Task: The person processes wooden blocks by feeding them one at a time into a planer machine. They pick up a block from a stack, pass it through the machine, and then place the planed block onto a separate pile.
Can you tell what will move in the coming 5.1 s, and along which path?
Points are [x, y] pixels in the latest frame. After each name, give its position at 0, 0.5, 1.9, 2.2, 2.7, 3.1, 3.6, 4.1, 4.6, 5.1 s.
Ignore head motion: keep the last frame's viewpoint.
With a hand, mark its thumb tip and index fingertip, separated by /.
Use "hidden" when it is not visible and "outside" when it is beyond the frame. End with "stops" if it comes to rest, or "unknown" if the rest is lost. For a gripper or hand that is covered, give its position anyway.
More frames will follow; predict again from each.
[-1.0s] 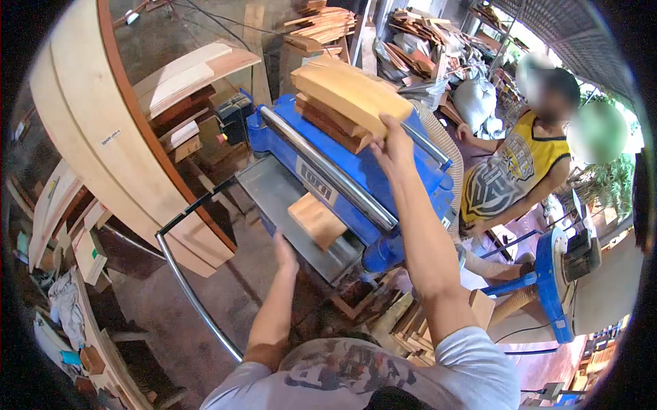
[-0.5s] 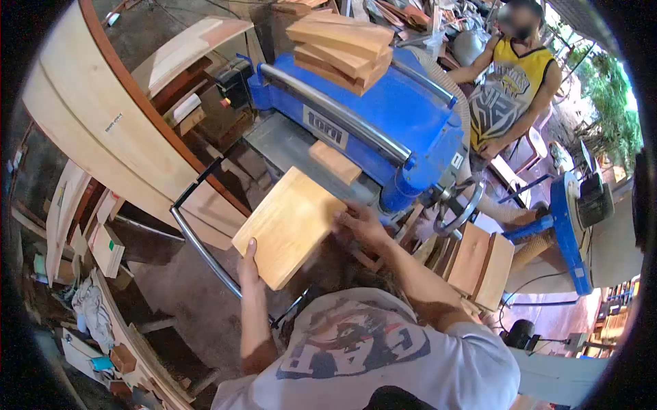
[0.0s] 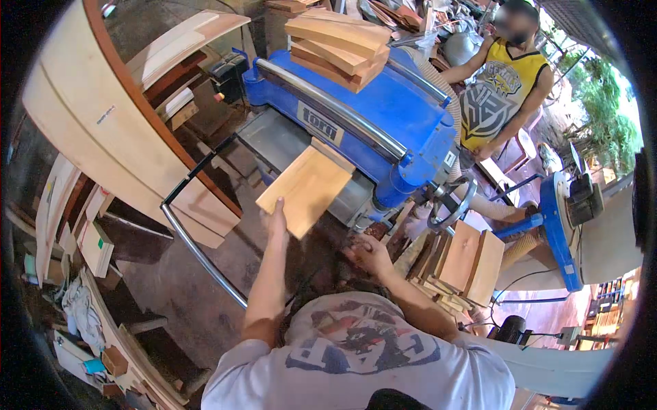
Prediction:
yellowish wooden block: [306, 191] [315, 177] [327, 161] [332, 159] [339, 152] stops
wooden block with dark grain streak: [339, 33] [339, 33] [339, 33] [339, 33] [339, 33] [348, 25] [378, 75] [290, 217] [303, 175] [312, 162]
left hand: [281, 199]/[271, 199] [293, 179]/[274, 184] [312, 153]/[288, 157] [324, 150]/[300, 149] [306, 198]/[279, 200] [245, 264]/[226, 265] [227, 226]/[239, 216] [257, 237]/[257, 229] [278, 178]/[275, 184] [292, 157]/[267, 167]
right hand: [353, 248]/[356, 238] [365, 243]/[368, 231] [385, 52]/[392, 54] [382, 44]/[392, 40] [401, 56]/[399, 66] [363, 40]/[368, 45] [429, 106]/[420, 111] [359, 199]/[354, 204] [377, 260]/[382, 254] [376, 223]/[384, 206]

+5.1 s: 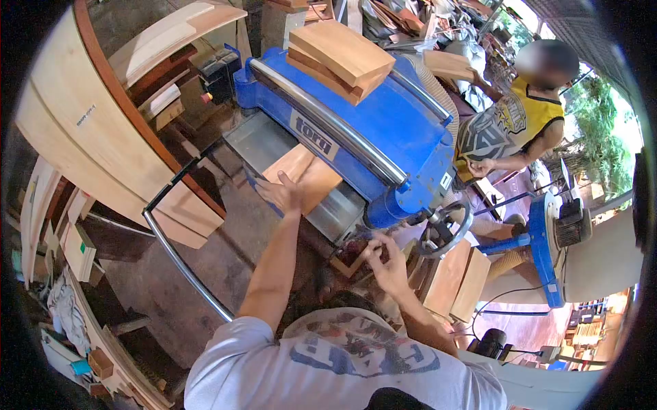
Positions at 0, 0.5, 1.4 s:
pale wooden block: [341, 50] [349, 48] [309, 212]
left hand: [281, 171]/[255, 179] [288, 183]/[264, 190] [185, 251]/[226, 230]
right hand: [369, 252]/[378, 235] [370, 82]/[365, 91] [385, 196]/[376, 197]

